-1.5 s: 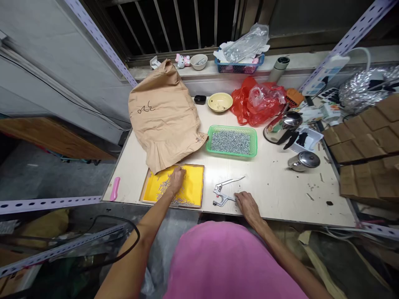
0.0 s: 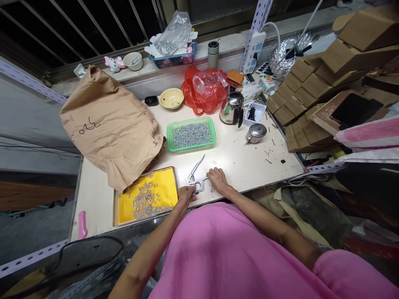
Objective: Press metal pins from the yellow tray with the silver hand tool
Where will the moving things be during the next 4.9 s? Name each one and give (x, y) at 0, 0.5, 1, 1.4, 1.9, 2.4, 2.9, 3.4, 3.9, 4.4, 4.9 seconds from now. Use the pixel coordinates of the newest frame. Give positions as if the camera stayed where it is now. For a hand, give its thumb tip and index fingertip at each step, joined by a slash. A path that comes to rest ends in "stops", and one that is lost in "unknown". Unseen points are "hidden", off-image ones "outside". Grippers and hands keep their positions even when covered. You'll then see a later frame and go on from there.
silver hand press pliers: (198, 178) (197, 177) (198, 178) (197, 178) (198, 178) (201, 175) (202, 175) (199, 180) (197, 183) (192, 189) (191, 189)
left hand: (197, 186)/(194, 189) (198, 187)/(194, 191) (199, 187)/(194, 191) (198, 187)/(194, 191) (198, 185)/(197, 185) (207, 176)/(205, 175) (205, 176)/(205, 173) (208, 195)/(213, 185) (191, 203)/(195, 199) (153, 203)/(155, 203) (156, 199)/(157, 199)
right hand: (212, 177)/(209, 178) (212, 178)/(209, 178) (211, 178)/(200, 161) (210, 177)/(199, 161) (208, 177)/(206, 169) (209, 172)/(208, 174) (208, 176)/(207, 172) (210, 166)/(208, 167) (192, 192)/(191, 192) (181, 186)/(182, 188) (178, 179)/(176, 177)

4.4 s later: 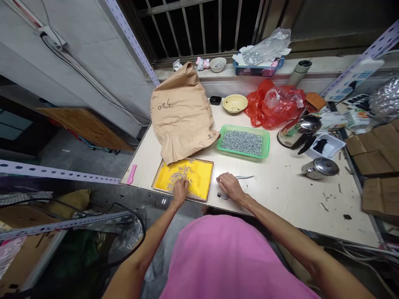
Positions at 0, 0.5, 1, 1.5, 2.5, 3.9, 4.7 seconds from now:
silver hand press pliers: (229, 187) (229, 186) (229, 186) (229, 186) (237, 183) stops
left hand: (188, 182)/(188, 183) (191, 179)/(191, 180) (197, 183)/(195, 183) (189, 181)/(186, 181) (228, 188)/(224, 190) (230, 193)/(225, 194) (227, 191)/(224, 194)
right hand: (219, 179)/(218, 181) (220, 171)/(217, 170) (195, 181)/(195, 183) (199, 180)/(198, 175) (245, 190)/(241, 190) (240, 190)/(240, 174) (240, 190)/(239, 177)

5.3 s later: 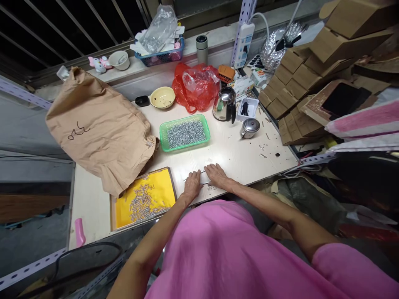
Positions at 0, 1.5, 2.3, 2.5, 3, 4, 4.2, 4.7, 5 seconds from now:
silver hand press pliers: (199, 179) (194, 181) (191, 186) (192, 184) (187, 189) stops
left hand: (201, 185)/(201, 172) (207, 192)/(211, 187) (173, 197)/(176, 196) (166, 198)/(168, 197) (150, 206)/(153, 202) (155, 198)/(158, 198) (149, 199)/(153, 197) (155, 196)/(159, 197) (157, 195)/(159, 195)
right hand: (208, 183)/(203, 169) (206, 161)/(204, 164) (195, 191)/(197, 192) (192, 193)/(194, 192) (191, 192)/(189, 192) (187, 195)/(187, 197) (179, 176)/(178, 178) (202, 181)/(198, 177) (207, 190)/(203, 186)

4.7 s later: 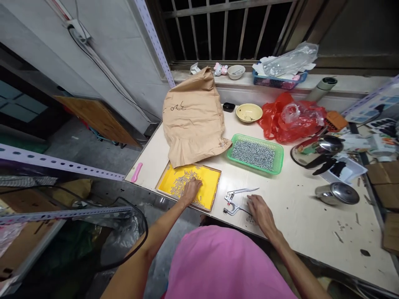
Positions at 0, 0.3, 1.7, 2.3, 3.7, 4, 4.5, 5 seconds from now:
silver hand press pliers: (236, 203) (236, 201) (242, 198) stops
left hand: (201, 183)/(201, 186) (201, 183)/(201, 184) (210, 178)/(208, 178) (199, 189)/(200, 181) (232, 201)/(230, 205) stops
right hand: (250, 202)/(246, 196) (248, 214)/(244, 207) (251, 210)/(245, 204) (252, 211)/(245, 204) (251, 209)/(245, 203) (251, 209)/(245, 204) (251, 208)/(246, 206) (245, 207)/(246, 185)

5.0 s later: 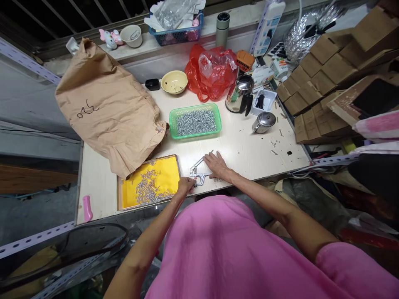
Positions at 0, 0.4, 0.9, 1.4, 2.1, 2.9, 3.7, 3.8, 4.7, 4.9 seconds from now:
silver hand press pliers: (200, 172) (200, 172) (204, 171) (207, 169) (206, 165) (200, 168) (196, 169) (196, 169) (204, 164) (204, 164)
left hand: (196, 181)/(195, 185) (196, 181)/(195, 184) (208, 176)/(207, 166) (211, 174)/(209, 168) (208, 171)/(211, 165) (180, 188)/(183, 188) (162, 194)/(167, 197) (162, 195)/(167, 197) (201, 174)/(198, 177) (202, 174)/(198, 177)
right hand: (210, 176)/(202, 158) (209, 175)/(205, 159) (210, 173)/(207, 165) (215, 171)/(212, 164) (213, 169)/(212, 161) (195, 178)/(195, 180) (198, 142)/(194, 137) (203, 159)/(200, 157) (218, 166)/(214, 167) (219, 166)/(214, 166)

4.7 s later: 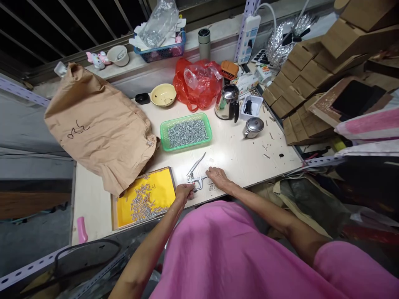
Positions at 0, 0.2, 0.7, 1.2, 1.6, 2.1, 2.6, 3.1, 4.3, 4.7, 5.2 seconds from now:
silver hand press pliers: (198, 175) (198, 175) (198, 176) (198, 176) (197, 177) (199, 177) (201, 175) (201, 173) (192, 182) (192, 182) (197, 180)
left hand: (196, 185)/(193, 188) (197, 185)/(193, 188) (196, 187)/(193, 190) (197, 188)/(194, 190) (197, 188)/(195, 190) (198, 183)/(197, 183) (208, 178)/(206, 170) (206, 172)/(208, 174) (152, 199)/(155, 195) (145, 195)/(150, 195) (189, 188)/(188, 190)
right hand: (212, 175)/(209, 176) (213, 175)/(209, 175) (214, 176)/(209, 176) (212, 177)/(208, 176) (210, 177)/(197, 162) (209, 173)/(206, 169) (211, 177)/(208, 169) (209, 170)/(209, 171) (185, 188)/(186, 189) (184, 153)/(182, 146) (211, 180)/(209, 181)

